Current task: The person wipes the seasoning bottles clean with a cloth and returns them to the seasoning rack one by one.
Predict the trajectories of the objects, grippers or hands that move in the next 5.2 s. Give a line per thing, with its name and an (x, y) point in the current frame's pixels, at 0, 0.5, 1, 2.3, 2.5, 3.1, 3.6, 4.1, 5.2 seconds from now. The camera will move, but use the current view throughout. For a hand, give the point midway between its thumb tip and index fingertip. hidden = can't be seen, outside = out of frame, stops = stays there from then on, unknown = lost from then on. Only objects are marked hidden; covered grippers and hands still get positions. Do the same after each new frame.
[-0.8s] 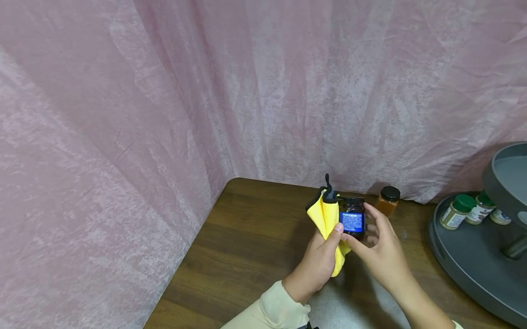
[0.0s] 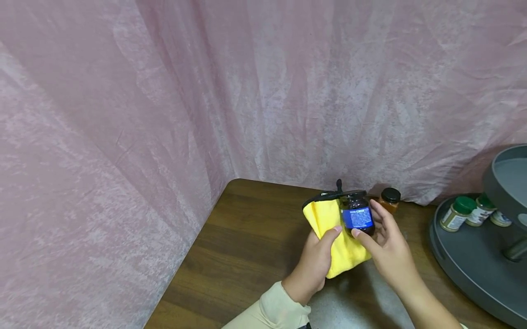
yellow cloth with black trim: (334, 230) (334, 227) (333, 233) (334, 238) (331, 233) (333, 230) (345, 239) (340, 242) (336, 232)
dark jar with blue label: (357, 214) (366, 216) (358, 223) (359, 224) (358, 226) (369, 220) (380, 214) (365, 222) (371, 219)
left hand: (339, 224) (335, 220) (331, 217) (333, 217) (328, 214) (324, 212) (337, 221) (336, 220) (324, 211)
right hand: (357, 214) (359, 215) (354, 223) (355, 223) (353, 224) (363, 218) (374, 211) (359, 221) (363, 218)

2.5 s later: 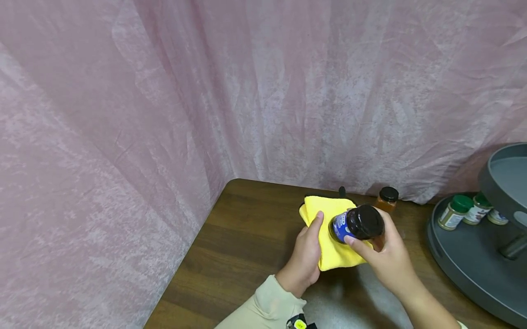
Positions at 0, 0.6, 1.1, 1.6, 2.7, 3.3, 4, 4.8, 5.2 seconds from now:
yellow cloth with black trim: (329, 232) (331, 229) (343, 238) (338, 240) (334, 231) (342, 238) (330, 222) (325, 220) (325, 221)
dark jar with blue label: (356, 225) (367, 220) (378, 213) (363, 221) (369, 217) (370, 215) (401, 210) (446, 215) (461, 219)
left hand: (327, 213) (322, 211) (336, 220) (334, 219) (322, 210) (333, 217) (315, 207) (310, 206) (311, 206)
right hand: (351, 223) (361, 217) (372, 210) (357, 220) (361, 217) (366, 214) (397, 205) (437, 209) (447, 213)

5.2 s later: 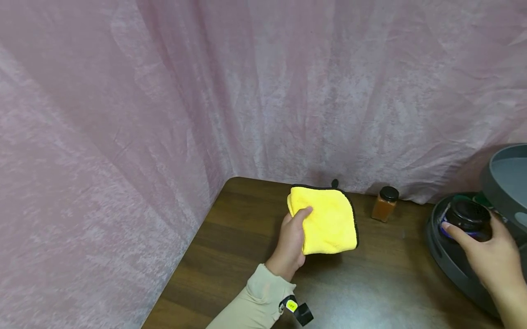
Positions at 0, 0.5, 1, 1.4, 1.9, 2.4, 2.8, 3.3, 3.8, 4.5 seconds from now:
dark jar with blue label: (464, 220) (465, 230) (462, 235) stops
right hand: (447, 213) (459, 218) (456, 227) (455, 227) (462, 219) (452, 209) (428, 199) (396, 196) unknown

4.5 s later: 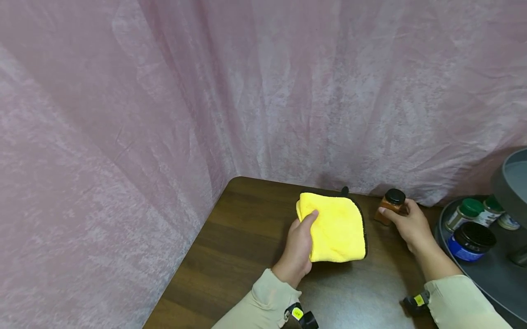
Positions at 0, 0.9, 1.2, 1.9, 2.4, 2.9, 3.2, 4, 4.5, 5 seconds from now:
yellow cloth with black trim: (333, 228) (331, 222) (329, 219) (333, 214) (343, 213) (336, 215) stops
orange spice bottle with black cap: (390, 207) (372, 223) (357, 235) (368, 231) (365, 236) (356, 244) (360, 240) (368, 234) (357, 245) (362, 239)
left hand: (318, 211) (320, 206) (324, 209) (341, 221) (347, 223) (340, 222) (338, 218) (344, 224) (342, 224) (339, 220)
right hand: (384, 203) (363, 215) (348, 227) (354, 224) (352, 230) (343, 240) (346, 236) (355, 230) (344, 240) (348, 234)

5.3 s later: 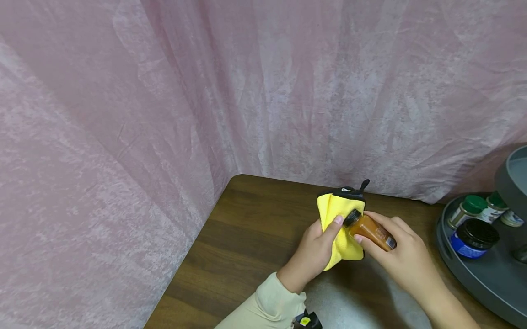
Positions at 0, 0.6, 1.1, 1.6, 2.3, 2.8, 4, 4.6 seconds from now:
yellow cloth with black trim: (339, 218) (341, 215) (337, 215) (335, 214) (338, 212) (349, 212) (344, 215) (343, 215)
orange spice bottle with black cap: (371, 230) (366, 235) (361, 241) (358, 236) (354, 245) (368, 235) (365, 236) (362, 238)
left hand: (342, 219) (345, 223) (344, 222) (335, 216) (350, 232) (357, 239) (357, 229) (356, 228)
right hand: (356, 226) (354, 229) (345, 236) (348, 230) (347, 234) (360, 222) (357, 223) (355, 223)

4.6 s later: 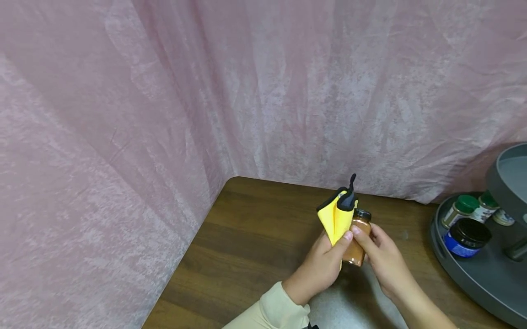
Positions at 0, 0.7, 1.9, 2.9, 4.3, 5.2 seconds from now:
yellow cloth with black trim: (338, 216) (346, 222) (333, 213) (325, 210) (325, 207) (338, 217)
orange spice bottle with black cap: (357, 239) (370, 230) (358, 231) (347, 238) (345, 237) (363, 226)
left hand: (351, 229) (359, 237) (347, 226) (340, 222) (338, 220) (350, 228)
right hand: (350, 224) (361, 218) (355, 222) (343, 226) (343, 228) (360, 217)

